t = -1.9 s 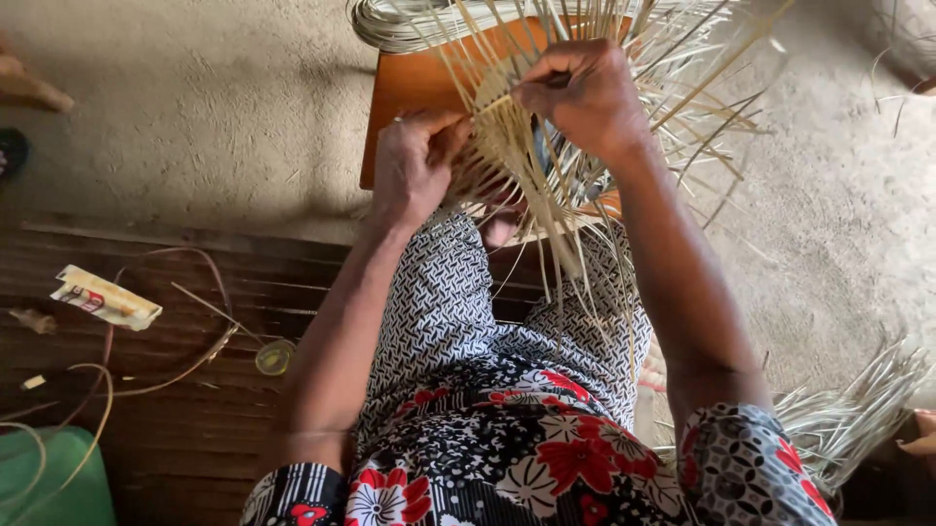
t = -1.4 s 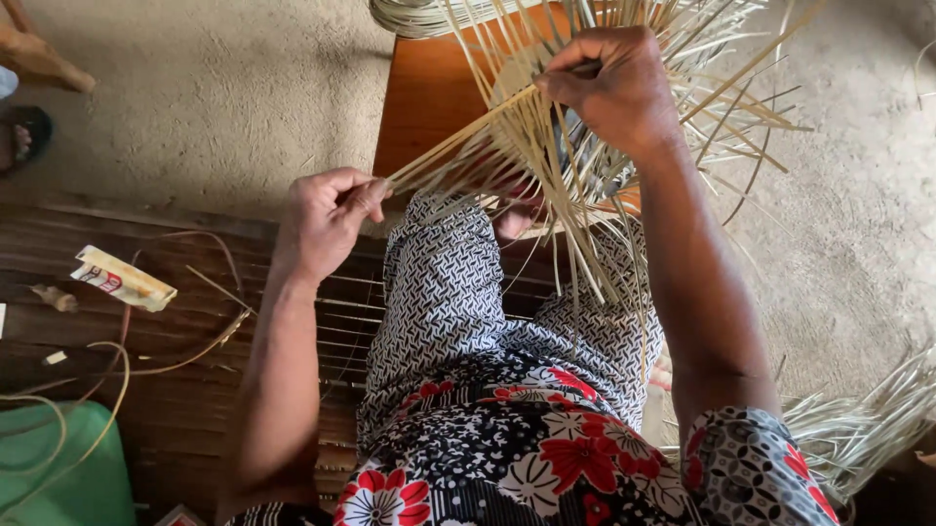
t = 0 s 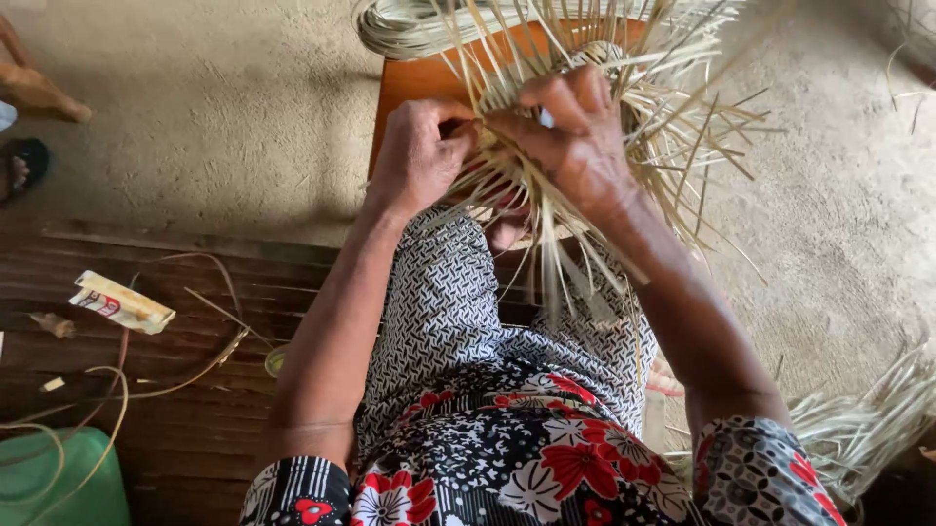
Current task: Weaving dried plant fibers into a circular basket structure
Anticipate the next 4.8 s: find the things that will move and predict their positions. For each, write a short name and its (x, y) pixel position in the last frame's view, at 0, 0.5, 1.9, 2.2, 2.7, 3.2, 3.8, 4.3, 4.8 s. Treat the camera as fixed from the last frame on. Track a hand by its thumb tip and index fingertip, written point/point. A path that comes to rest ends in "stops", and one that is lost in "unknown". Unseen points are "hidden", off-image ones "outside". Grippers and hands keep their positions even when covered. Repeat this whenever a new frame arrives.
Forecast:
left hand: (473, 138)/(481, 121) (479, 137)/(484, 133) (484, 124)/(486, 132) (486, 118)/(491, 114) (492, 119)/(501, 106) (497, 114)/(496, 113) (500, 109)/(494, 118) stops
right hand: (499, 120)/(494, 108) (531, 106)/(511, 107) (501, 101)/(502, 120) (492, 96)/(503, 74) (492, 91)/(498, 75) (513, 72)/(520, 61) (520, 74)/(509, 71) (530, 81)/(530, 101) (530, 104)/(532, 120)

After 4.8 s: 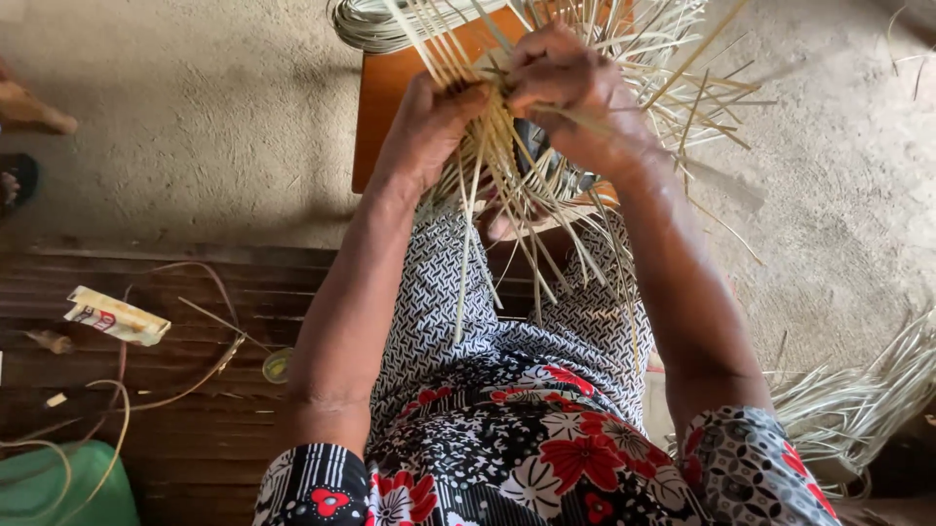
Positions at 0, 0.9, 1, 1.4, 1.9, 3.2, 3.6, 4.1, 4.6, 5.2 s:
partly woven straw basket on a dark round form: (544, 111) (544, 112) (546, 110) (546, 110) (545, 114) (558, 101) (570, 100) (575, 103) (581, 118) (570, 118)
left hand: (487, 98)/(481, 111) (499, 93)/(493, 61) (494, 98)/(497, 77) (490, 90)/(492, 106) (498, 84)/(500, 91) (512, 80)/(508, 83) (509, 72)/(505, 85) (510, 71)/(497, 98) (519, 75)/(503, 95) (510, 71)/(501, 95)
right hand: (513, 95)/(516, 111) (506, 71)/(497, 62) (502, 74)/(509, 76) (515, 86)/(515, 103) (519, 54)/(504, 62) (555, 61)/(550, 64) (528, 103)/(539, 130) (526, 163)/(525, 154) (617, 301)/(611, 295) (589, 324)/(582, 323)

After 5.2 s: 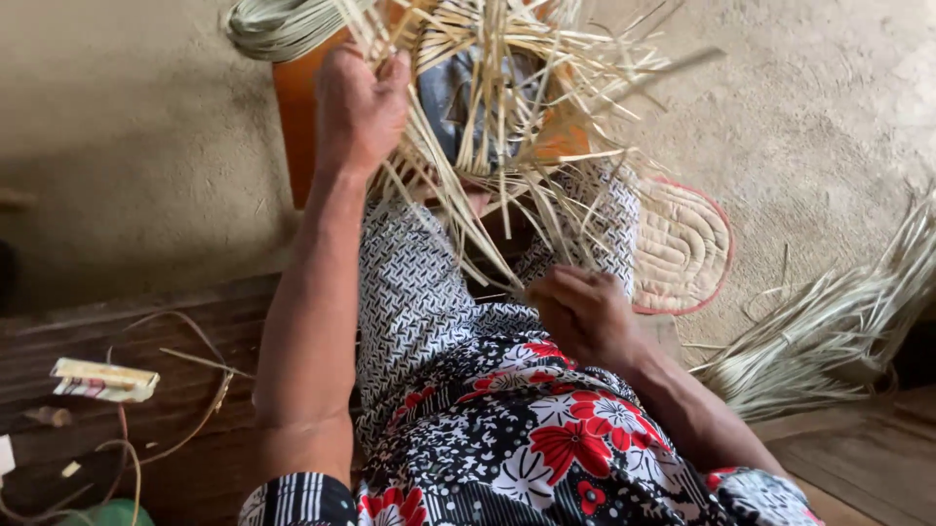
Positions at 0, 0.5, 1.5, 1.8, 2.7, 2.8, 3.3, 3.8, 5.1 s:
partly woven straw basket on a dark round form: (475, 91) (468, 96) (434, 101) (433, 101) (440, 100) (440, 99) (438, 102) (443, 99) (446, 95)
left hand: (401, 57)/(397, 85) (376, 63)/(373, 107) (351, 120)/(356, 124) (344, 130)/(341, 134) (364, 116)/(362, 140) (366, 120)/(375, 117) (353, 115)/(357, 118) (363, 114)/(369, 125) (363, 113)/(369, 133)
right hand: (541, 297)/(533, 297) (709, 150)/(697, 105) (362, 91)/(347, 75) (367, 69)/(370, 74) (381, 77)/(383, 67) (389, 77)/(387, 66) (396, 107)/(384, 69) (362, 117)/(375, 121) (366, 115)/(370, 119)

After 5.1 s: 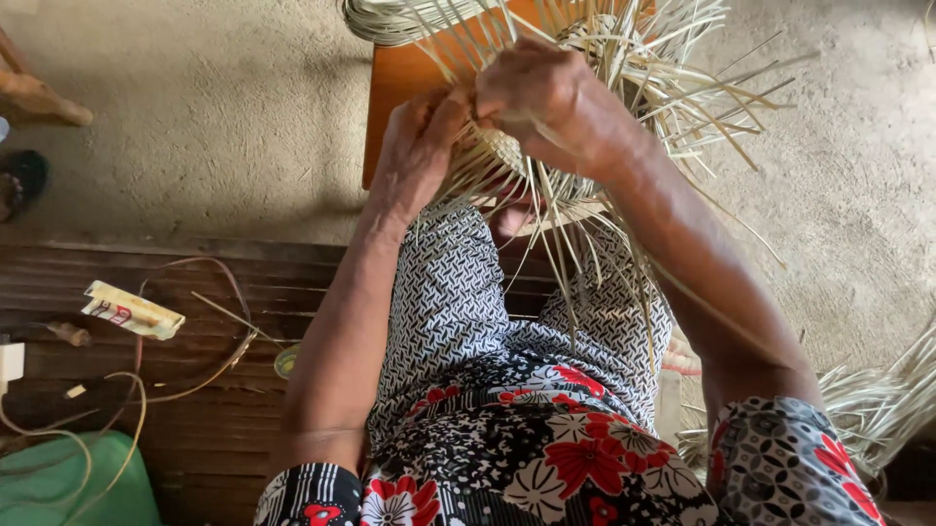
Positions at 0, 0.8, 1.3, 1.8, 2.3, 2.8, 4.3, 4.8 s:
partly woven straw basket on a dark round form: (559, 111) (557, 109) (562, 114) (561, 117) (557, 114) (569, 105) (609, 121) (576, 119)
left hand: (470, 109)/(468, 129) (473, 100)/(477, 115) (485, 100)/(474, 103) (484, 106)/(489, 92) (486, 93)/(487, 79) (476, 75)/(472, 78) (507, 87)/(486, 126) (477, 232)/(552, 255)
right hand: (480, 113)/(484, 117) (502, 108)/(504, 119) (483, 70)/(491, 77) (489, 58)/(483, 74) (496, 80)/(501, 74) (506, 115)/(516, 121) (628, 325)/(628, 330) (508, 357)/(474, 333)

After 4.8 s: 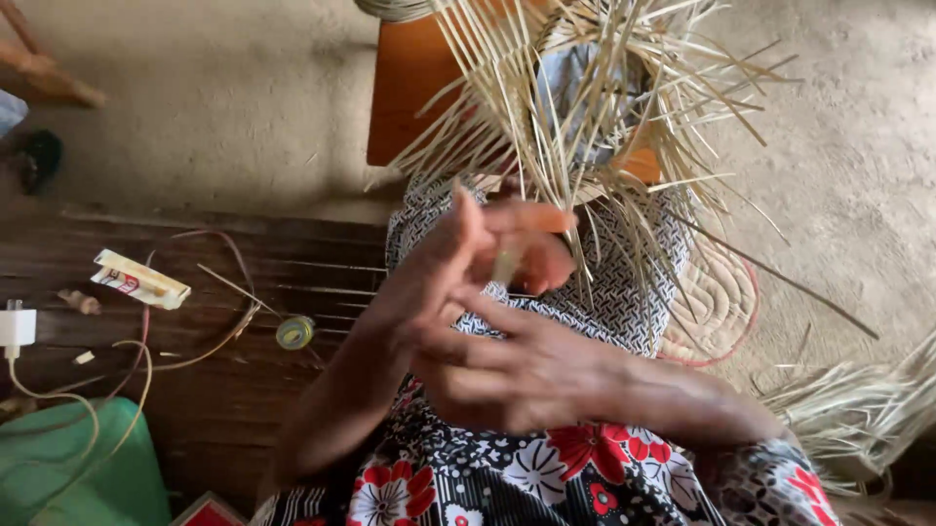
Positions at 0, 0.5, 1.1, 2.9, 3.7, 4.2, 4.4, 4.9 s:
partly woven straw basket on a dark round form: (578, 95) (578, 95) (572, 70) (611, 102) (633, 87) (634, 100) (620, 99) (601, 111)
left hand: (463, 203)/(544, 230) (308, 325)/(300, 332) (500, 34)/(466, 87) (528, 94)/(515, 114) (545, 110)/(538, 103) (543, 106)/(513, 135) (536, 107)/(506, 133) (524, 120)/(502, 153)
right hand: (503, 335)/(469, 311) (602, 169)/(590, 151) (592, 87)/(617, 132) unknown

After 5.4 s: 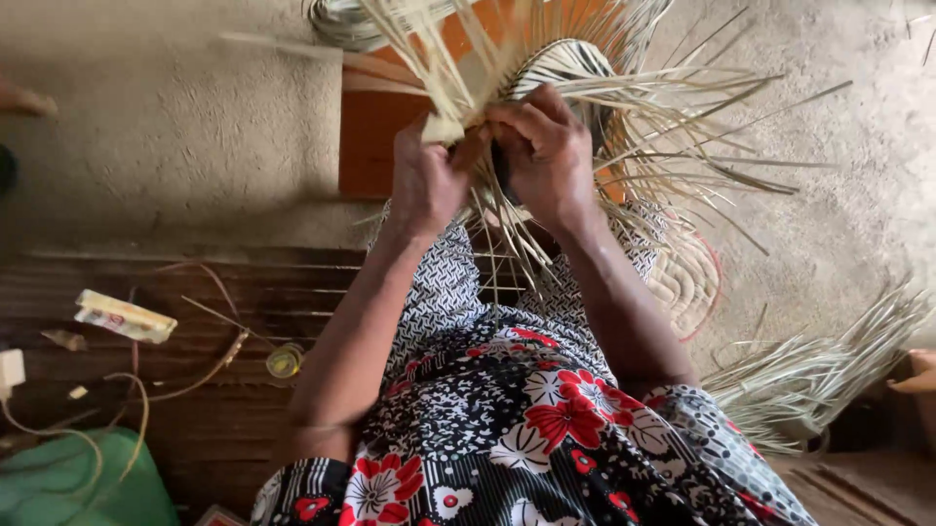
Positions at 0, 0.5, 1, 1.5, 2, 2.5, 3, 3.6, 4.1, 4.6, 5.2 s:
partly woven straw basket on a dark round form: (544, 120) (531, 128) (524, 139) (518, 132) (513, 126) stops
left hand: (485, 138)/(483, 127) (473, 128)/(469, 115) (475, 123)/(467, 136) (423, 177)/(423, 191) (425, 173)/(425, 180) (417, 160)/(422, 159) (423, 158)/(426, 158) (436, 165)/(434, 136) (429, 151)/(431, 148) (429, 147)/(436, 148) (440, 147)/(443, 139)
right hand: (497, 123)/(486, 115) (490, 114)/(476, 136) (402, 259)/(370, 249) (432, 249)/(396, 244) (438, 167)/(420, 139) (413, 153)/(422, 146) (412, 136)/(420, 134) (416, 144)/(439, 146) (413, 130)/(435, 131) (451, 133)/(462, 146) (414, 113)/(428, 127)

